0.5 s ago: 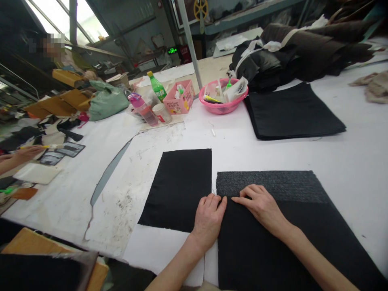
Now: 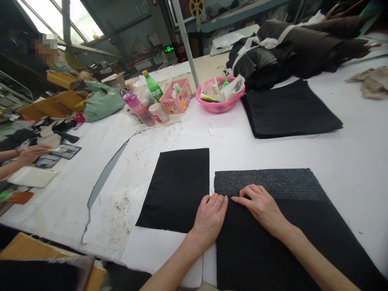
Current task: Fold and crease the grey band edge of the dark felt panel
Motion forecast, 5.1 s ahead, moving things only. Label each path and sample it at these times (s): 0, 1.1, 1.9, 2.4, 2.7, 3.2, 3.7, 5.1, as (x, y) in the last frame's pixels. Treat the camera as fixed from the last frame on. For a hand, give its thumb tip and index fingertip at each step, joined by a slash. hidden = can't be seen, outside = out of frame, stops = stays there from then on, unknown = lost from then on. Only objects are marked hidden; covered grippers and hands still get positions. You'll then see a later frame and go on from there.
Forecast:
dark felt panel with grey band: (285, 236) (288, 239) (290, 243) stops
left hand: (224, 208)/(229, 198) (231, 209)/(239, 198) (237, 209)/(246, 199) (242, 209)/(252, 199) (246, 209)/(254, 199) (250, 209)/(262, 200) (256, 210)/(268, 200) (269, 210)/(283, 201)
right hand: (241, 200)/(233, 199) (253, 200)/(243, 199) (260, 201)/(250, 199) (268, 201)/(259, 199) (268, 202)/(259, 200) (280, 203)/(269, 201) (284, 203)/(274, 201) (302, 204)/(290, 202)

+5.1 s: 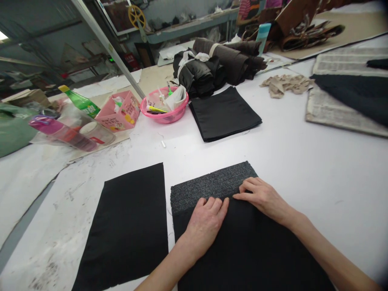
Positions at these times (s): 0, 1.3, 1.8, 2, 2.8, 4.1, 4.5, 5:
dark felt panel with grey band: (236, 238) (236, 236) (236, 233) (236, 231) (233, 228) (229, 230) stops
left hand: (219, 212)/(229, 199) (227, 211)/(237, 197) (230, 208)/(240, 196) (230, 208)/(242, 195) (238, 205)/(246, 194) (245, 200)/(248, 195) (247, 201)/(248, 198) (252, 199)/(254, 194)
right hand: (242, 196)/(234, 197) (250, 194)/(241, 196) (254, 192)/(246, 194) (257, 191)/(248, 193) (259, 191)/(248, 192) (268, 189)/(257, 188) (270, 189)/(258, 187) (271, 189)/(259, 187)

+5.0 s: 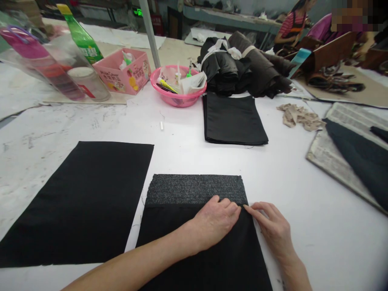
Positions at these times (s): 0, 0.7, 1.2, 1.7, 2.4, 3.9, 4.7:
left hand: (236, 217)/(238, 212) (235, 217)/(238, 212) (235, 218)/(239, 211) (239, 219)/(240, 216) (241, 219)/(242, 215) (235, 221)/(236, 216) (230, 224)/(234, 217)
right hand: (256, 212)/(246, 207) (254, 211)/(248, 205) (254, 212)/(249, 209) (257, 214)/(249, 208) (258, 214)/(250, 206) (260, 217)/(252, 207) (260, 214)/(255, 206)

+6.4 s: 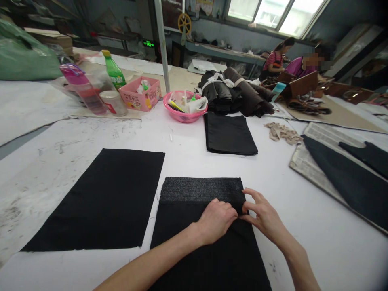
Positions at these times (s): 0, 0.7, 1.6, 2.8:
left hand: (236, 217)/(235, 219) (234, 218)/(236, 220) (228, 225)/(230, 228) (226, 226)/(228, 229)
right hand: (243, 213)/(246, 215) (246, 214)/(242, 207) (238, 224)/(236, 220) (256, 221)/(251, 212)

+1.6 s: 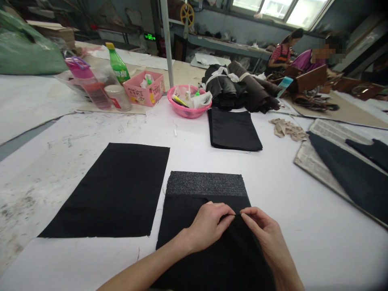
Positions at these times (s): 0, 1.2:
right hand: (244, 217)/(242, 214) (262, 214)/(257, 206)

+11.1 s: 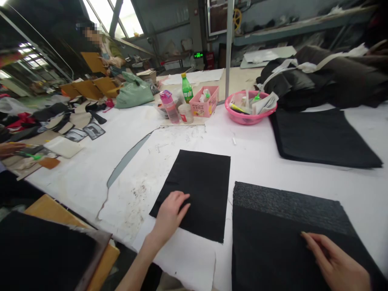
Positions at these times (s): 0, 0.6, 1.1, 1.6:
left hand: (188, 203)/(191, 196) (247, 256)/(248, 239) (246, 240)/(247, 234) (249, 211)/(251, 210)
right hand: (308, 244)/(307, 236) (259, 217)/(257, 212) (257, 215)/(257, 218) (258, 218)/(258, 219)

